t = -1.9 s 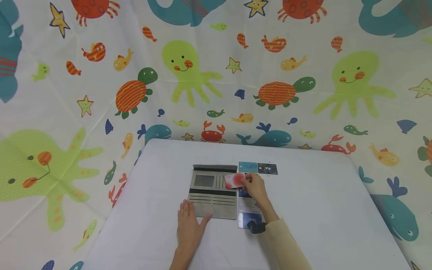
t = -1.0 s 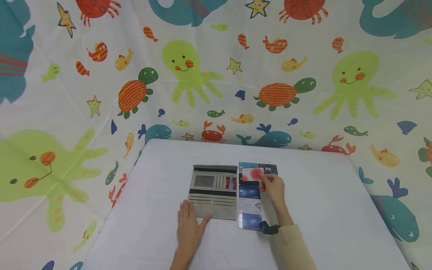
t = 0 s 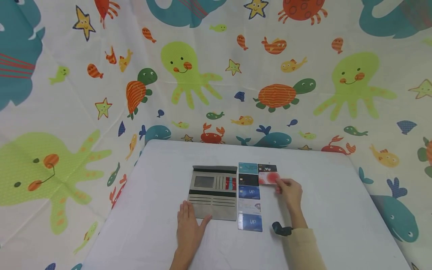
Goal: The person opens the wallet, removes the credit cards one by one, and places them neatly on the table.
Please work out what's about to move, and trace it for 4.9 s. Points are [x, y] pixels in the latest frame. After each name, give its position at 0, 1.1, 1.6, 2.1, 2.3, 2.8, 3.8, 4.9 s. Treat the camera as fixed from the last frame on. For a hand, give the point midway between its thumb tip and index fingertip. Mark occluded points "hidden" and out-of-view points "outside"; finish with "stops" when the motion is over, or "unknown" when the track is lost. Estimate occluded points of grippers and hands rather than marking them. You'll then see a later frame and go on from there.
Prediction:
right hand: [276, 181] [276, 185] [276, 185] [276, 184] [276, 182] [266, 176] [245, 174] [229, 179]

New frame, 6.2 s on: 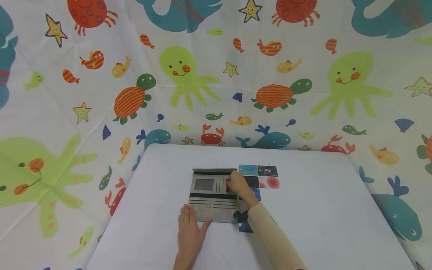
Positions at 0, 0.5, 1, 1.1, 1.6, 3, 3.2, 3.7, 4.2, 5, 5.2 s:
red VIP card: [227, 185] [228, 185] [228, 186] [228, 186] [230, 185] [232, 186] [233, 185] [235, 186] [237, 184] [244, 180] [249, 180]
right hand: [225, 182] [224, 184] [223, 184] [224, 183] [228, 182] [233, 186] [233, 187] [237, 186] [242, 183] [250, 179] [255, 179]

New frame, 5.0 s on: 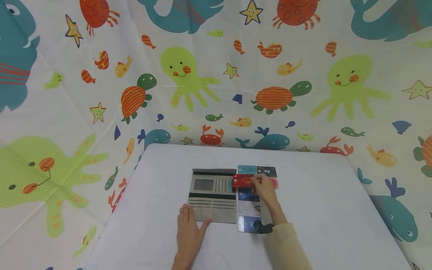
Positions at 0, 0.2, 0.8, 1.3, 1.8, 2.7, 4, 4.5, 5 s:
red VIP card: [243, 181] [249, 181] [262, 184] [271, 192] [271, 195] stops
right hand: [249, 180] [254, 180] [269, 185] [278, 193] [279, 197] [278, 197] [253, 180] [244, 179] [238, 179]

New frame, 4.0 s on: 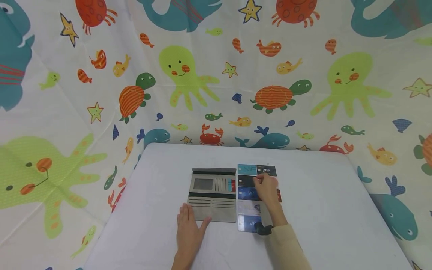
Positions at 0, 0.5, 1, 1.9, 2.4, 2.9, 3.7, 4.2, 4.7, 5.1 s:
right hand: [252, 179] [243, 179] [237, 178] [227, 184] [225, 185] [226, 183] [226, 181] [226, 181] [227, 184] [231, 180]

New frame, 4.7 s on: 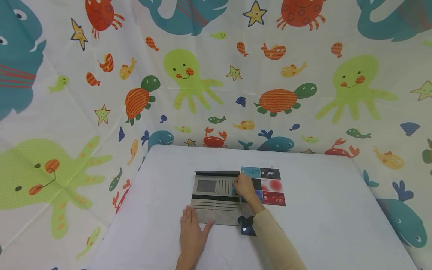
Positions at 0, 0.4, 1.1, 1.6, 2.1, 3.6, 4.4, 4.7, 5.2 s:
teal card: [234, 187] [236, 187] [236, 187] [240, 187] [243, 186] [269, 191] [279, 206] [278, 210] [277, 213]
right hand: [231, 186] [235, 183] [233, 185] [240, 185] [247, 184] [275, 192] [287, 207] [286, 211] [284, 213]

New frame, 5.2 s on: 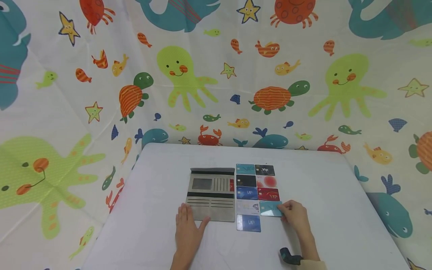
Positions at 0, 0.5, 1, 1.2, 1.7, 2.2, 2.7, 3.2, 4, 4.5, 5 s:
right hand: [278, 209] [278, 210] [277, 210] [275, 204] [261, 191] [250, 185] [243, 183] [238, 182] [229, 182] stops

